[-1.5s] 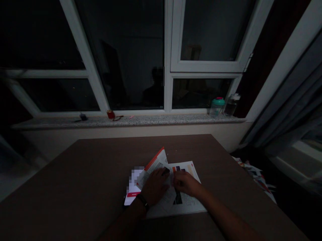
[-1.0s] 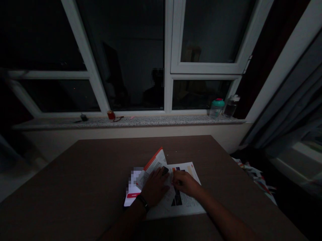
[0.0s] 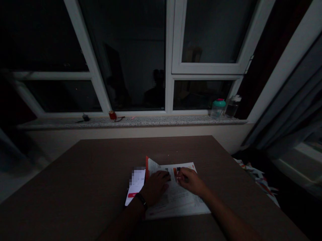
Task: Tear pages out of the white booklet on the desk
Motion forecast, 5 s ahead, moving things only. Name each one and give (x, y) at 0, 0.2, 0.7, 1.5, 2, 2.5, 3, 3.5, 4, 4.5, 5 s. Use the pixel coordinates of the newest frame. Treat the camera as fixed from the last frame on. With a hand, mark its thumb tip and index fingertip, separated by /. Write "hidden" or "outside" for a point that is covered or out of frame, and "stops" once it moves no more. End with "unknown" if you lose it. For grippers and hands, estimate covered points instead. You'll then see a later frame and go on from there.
printed page with orange edge: (165, 186) (168, 191) (167, 192) (162, 189) (164, 190) (165, 194) (166, 187) (170, 183) (170, 181) stops
small pink paper cutter: (179, 177) (178, 176) (178, 177) (181, 174) (185, 169) (183, 171) (184, 168) (185, 167) (185, 170) (183, 175) (181, 177)
left hand: (166, 186)/(173, 177) (161, 181)/(171, 176) (152, 186)/(164, 181) (170, 194)/(176, 181) (167, 187)/(170, 181) (166, 186)/(168, 182) (166, 191)/(171, 177) (171, 200)/(171, 176) (169, 195)/(170, 176) (170, 195)/(173, 179) (172, 197)/(174, 180)
right hand: (181, 181)/(180, 180) (180, 182)/(180, 182) (180, 184)/(179, 183) (183, 176)/(179, 175) (185, 171)/(182, 168) (184, 172)/(180, 170) (184, 171)/(180, 167) (186, 173)/(182, 165) (184, 173)/(182, 172) (182, 177)/(180, 178) (180, 179)/(177, 179)

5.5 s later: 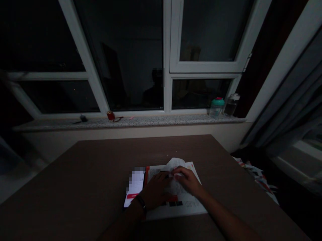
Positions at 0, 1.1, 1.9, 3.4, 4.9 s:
printed page with orange edge: (172, 181) (168, 174) stops
small pink paper cutter: (178, 175) (182, 169) (176, 175) (177, 179) (179, 180)
left hand: (171, 197)/(174, 179) (168, 189)/(168, 175) (166, 182)/(169, 169) (165, 186)/(168, 174) (165, 186)/(170, 176)
right hand: (177, 176)/(174, 175) (181, 171)/(179, 168) (175, 177)/(171, 173) (178, 184)/(171, 174) (180, 187)/(173, 174)

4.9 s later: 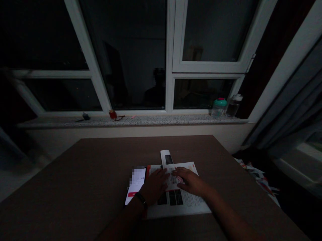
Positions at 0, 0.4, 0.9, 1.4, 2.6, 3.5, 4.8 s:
right hand: (180, 187)/(173, 174) (179, 188)/(172, 174) (178, 189)/(171, 176) (178, 190)/(171, 177) (181, 188)/(178, 178) (180, 179)/(175, 172) (181, 190)/(176, 185)

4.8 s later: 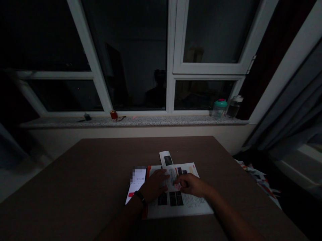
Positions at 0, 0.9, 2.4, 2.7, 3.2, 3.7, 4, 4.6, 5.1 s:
small pink paper cutter: (178, 185) (177, 182) (177, 175) (178, 179) (178, 180) (178, 180) (177, 178) stops
left hand: (165, 189)/(170, 177) (165, 189)/(170, 177) (165, 189)/(172, 179) (165, 189)/(172, 179) (165, 189)/(171, 179) (164, 189)/(171, 179) (164, 189)/(171, 179) (165, 189)/(172, 182) (166, 190)/(176, 183)
right hand: (181, 191)/(176, 186) (181, 186)/(177, 183) (178, 180)/(179, 179) (179, 187)/(181, 185) (179, 188)/(182, 186) (180, 189)/(182, 189) (180, 184)/(181, 185) (180, 187)/(180, 184) (179, 183)/(180, 182)

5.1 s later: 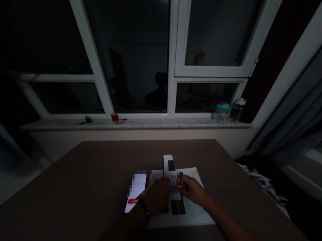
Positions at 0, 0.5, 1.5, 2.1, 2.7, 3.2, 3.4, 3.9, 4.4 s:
right hand: (181, 189)/(182, 188) (183, 193)/(182, 192) (181, 184)/(181, 187) (181, 187)/(181, 191) (182, 191)/(182, 194) (182, 190)/(183, 193) (181, 184)/(182, 188) (183, 194)/(182, 196) (182, 183)/(182, 185)

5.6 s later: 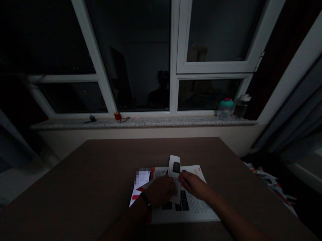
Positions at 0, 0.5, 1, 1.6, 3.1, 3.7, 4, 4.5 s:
right hand: (183, 182)/(181, 184) (184, 179)/(183, 182) (185, 178)/(186, 180) (185, 178)/(185, 179) (187, 179)/(187, 181) (184, 177)/(184, 181) (185, 185)/(184, 187) (186, 175)/(186, 178)

